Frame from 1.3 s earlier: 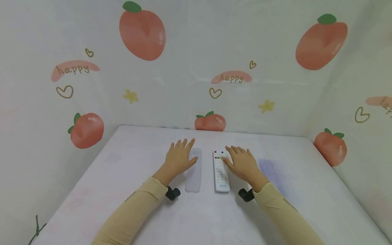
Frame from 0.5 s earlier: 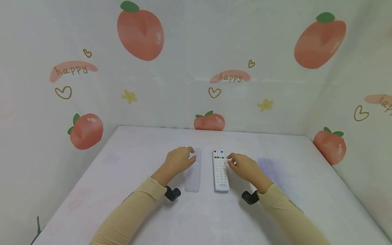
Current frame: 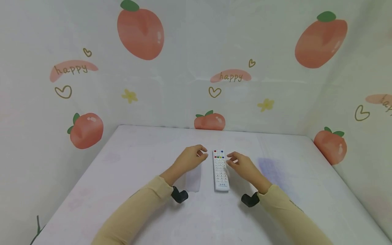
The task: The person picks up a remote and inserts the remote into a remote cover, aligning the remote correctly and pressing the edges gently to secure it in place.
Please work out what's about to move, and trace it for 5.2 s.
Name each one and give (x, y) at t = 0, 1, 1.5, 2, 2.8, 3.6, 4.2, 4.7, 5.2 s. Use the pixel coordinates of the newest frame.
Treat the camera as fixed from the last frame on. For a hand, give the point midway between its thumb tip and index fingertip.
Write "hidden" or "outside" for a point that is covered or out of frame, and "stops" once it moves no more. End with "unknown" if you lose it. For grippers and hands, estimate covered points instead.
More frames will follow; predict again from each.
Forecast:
white remote control: (220, 170) (221, 170) (221, 170) (221, 164) (214, 151) (219, 152) (217, 156) stops
left hand: (206, 155) (215, 167) (215, 168) (216, 160) (211, 150) (213, 155) (211, 149) stops
right hand: (226, 160) (223, 166) (224, 167) (223, 163) (221, 155) (223, 149) stops

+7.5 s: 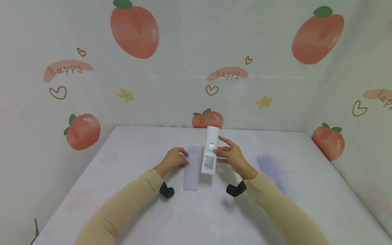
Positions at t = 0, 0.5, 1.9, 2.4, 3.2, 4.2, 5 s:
white remote control: (210, 150) (205, 142) (201, 142) (199, 143) (200, 144) (201, 140) (202, 137)
left hand: (186, 161) (186, 161) (185, 161) (185, 160) (185, 159) (189, 156) (194, 150)
right hand: (215, 143) (210, 136) (205, 135) (203, 137) (205, 138) (206, 135) (206, 131)

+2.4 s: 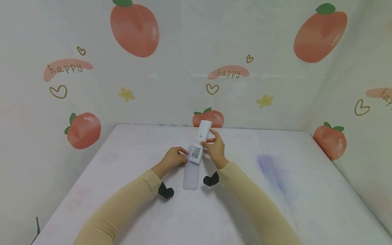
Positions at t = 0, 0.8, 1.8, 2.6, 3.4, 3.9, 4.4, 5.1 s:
white remote control: (200, 142) (201, 143) (202, 139) (202, 136) (200, 132) stops
translucent silicone remote cover: (192, 167) (192, 168) (193, 170) (195, 169) (200, 166) stops
left hand: (185, 159) (186, 159) (189, 155) (194, 149) stops
right hand: (204, 136) (205, 137) (206, 134) (207, 131) (206, 149) (205, 156) (205, 157) (208, 156)

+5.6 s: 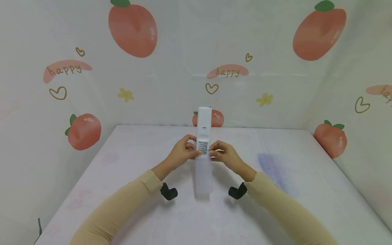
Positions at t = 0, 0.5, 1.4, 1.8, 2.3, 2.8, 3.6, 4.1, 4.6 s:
white remote control: (204, 133) (207, 135) (210, 136) (213, 136) (213, 140) (214, 142) (205, 138) (205, 140) (205, 141)
translucent silicone remote cover: (203, 167) (204, 169) (205, 168) (205, 170) (202, 174) (205, 175) (205, 170) (205, 173) (209, 172)
left hand: (198, 147) (200, 149) (201, 150) (200, 150) (200, 151) (204, 151) (201, 148) (203, 151) (204, 152)
right hand: (208, 151) (209, 142) (209, 144) (209, 144) (208, 149) (209, 150) (212, 155) (211, 156) (213, 152)

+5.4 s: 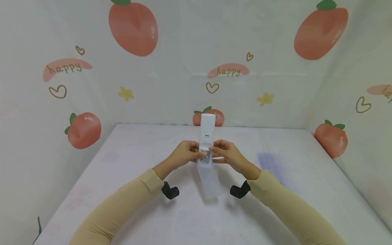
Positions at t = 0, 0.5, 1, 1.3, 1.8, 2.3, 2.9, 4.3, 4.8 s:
white remote control: (206, 141) (214, 138) (213, 137) (215, 139) (215, 146) (214, 144) (212, 140) (205, 139) (206, 142)

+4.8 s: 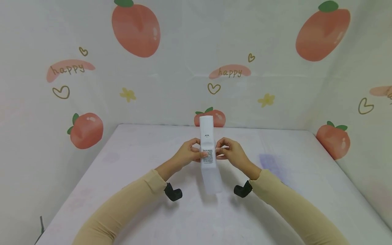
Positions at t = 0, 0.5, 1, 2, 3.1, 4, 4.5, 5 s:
white remote control: (208, 142) (206, 139) (210, 139) (213, 140) (216, 147) (212, 143) (206, 138) (207, 144)
left hand: (204, 151) (203, 150) (203, 147) (202, 155) (205, 151) (206, 148) (201, 143) (204, 147)

